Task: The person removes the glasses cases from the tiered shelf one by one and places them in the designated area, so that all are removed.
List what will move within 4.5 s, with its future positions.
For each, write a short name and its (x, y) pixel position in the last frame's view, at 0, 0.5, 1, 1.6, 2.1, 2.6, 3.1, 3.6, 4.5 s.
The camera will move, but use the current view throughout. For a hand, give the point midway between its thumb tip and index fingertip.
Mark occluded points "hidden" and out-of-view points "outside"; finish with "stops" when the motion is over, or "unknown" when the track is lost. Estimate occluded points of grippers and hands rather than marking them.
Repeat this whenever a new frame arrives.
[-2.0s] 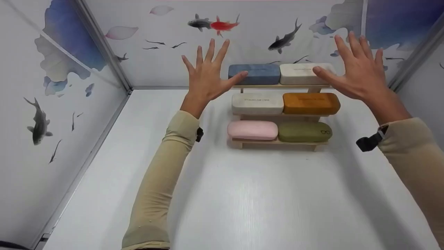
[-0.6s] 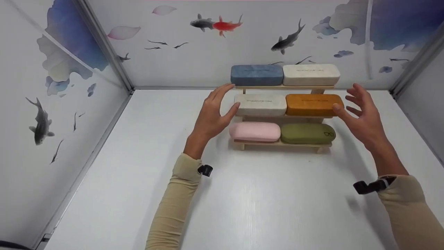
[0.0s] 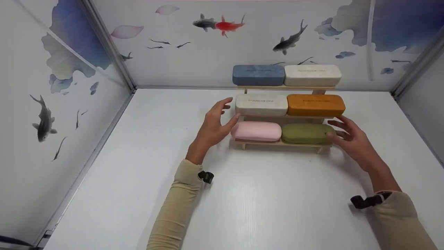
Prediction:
pink glasses case: (257, 131) (257, 131) (256, 130) (254, 130) (249, 131) (237, 128) (224, 127) (215, 119) (218, 111)
left hand: (239, 109) (242, 121) (247, 132) (245, 132) (239, 130) (228, 127) (215, 127) (208, 121) (211, 113)
right hand: (333, 124) (325, 138) stops

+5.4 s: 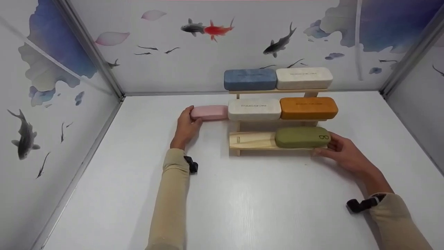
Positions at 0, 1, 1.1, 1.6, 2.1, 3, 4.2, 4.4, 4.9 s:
left hand: (201, 113) (202, 104) (204, 103) (229, 105) (252, 121) (272, 135) (288, 136) stops

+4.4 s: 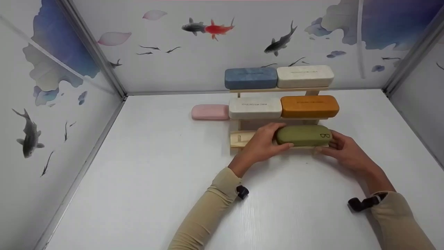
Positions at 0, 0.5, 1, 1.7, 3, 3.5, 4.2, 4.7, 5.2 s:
olive green glasses case: (304, 135) (304, 136) (301, 136) (304, 130) (261, 111) (228, 98) (201, 99) (190, 101) (184, 108)
left hand: (291, 135) (292, 135) (290, 133) (291, 128) (245, 113) (214, 103) (187, 102) (178, 106) (173, 110)

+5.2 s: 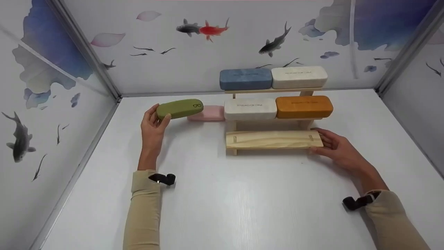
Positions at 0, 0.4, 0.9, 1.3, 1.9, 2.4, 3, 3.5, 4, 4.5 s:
olive green glasses case: (180, 109) (175, 112) (165, 113) stops
left hand: (168, 111) (164, 113) (154, 114) (152, 114) (153, 116) (155, 115) (164, 102) (195, 88) (217, 96) (230, 104)

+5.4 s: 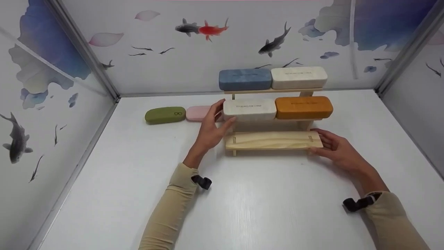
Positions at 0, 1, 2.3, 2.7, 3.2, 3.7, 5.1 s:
white rectangular glasses case: (250, 110) (242, 111) (224, 111) (212, 111) (202, 112) (197, 116) (205, 126)
left hand: (233, 110) (226, 112) (209, 111) (197, 112) (187, 112) (184, 116) (195, 126)

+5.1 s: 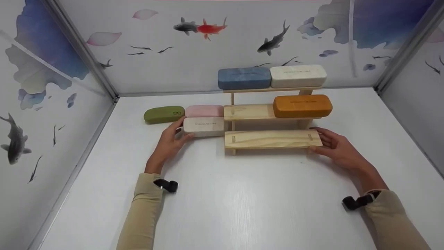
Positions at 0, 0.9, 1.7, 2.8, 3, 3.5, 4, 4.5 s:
left hand: (194, 126) (193, 126) (209, 117) (258, 111) (266, 110) (278, 107) (284, 106) (286, 106)

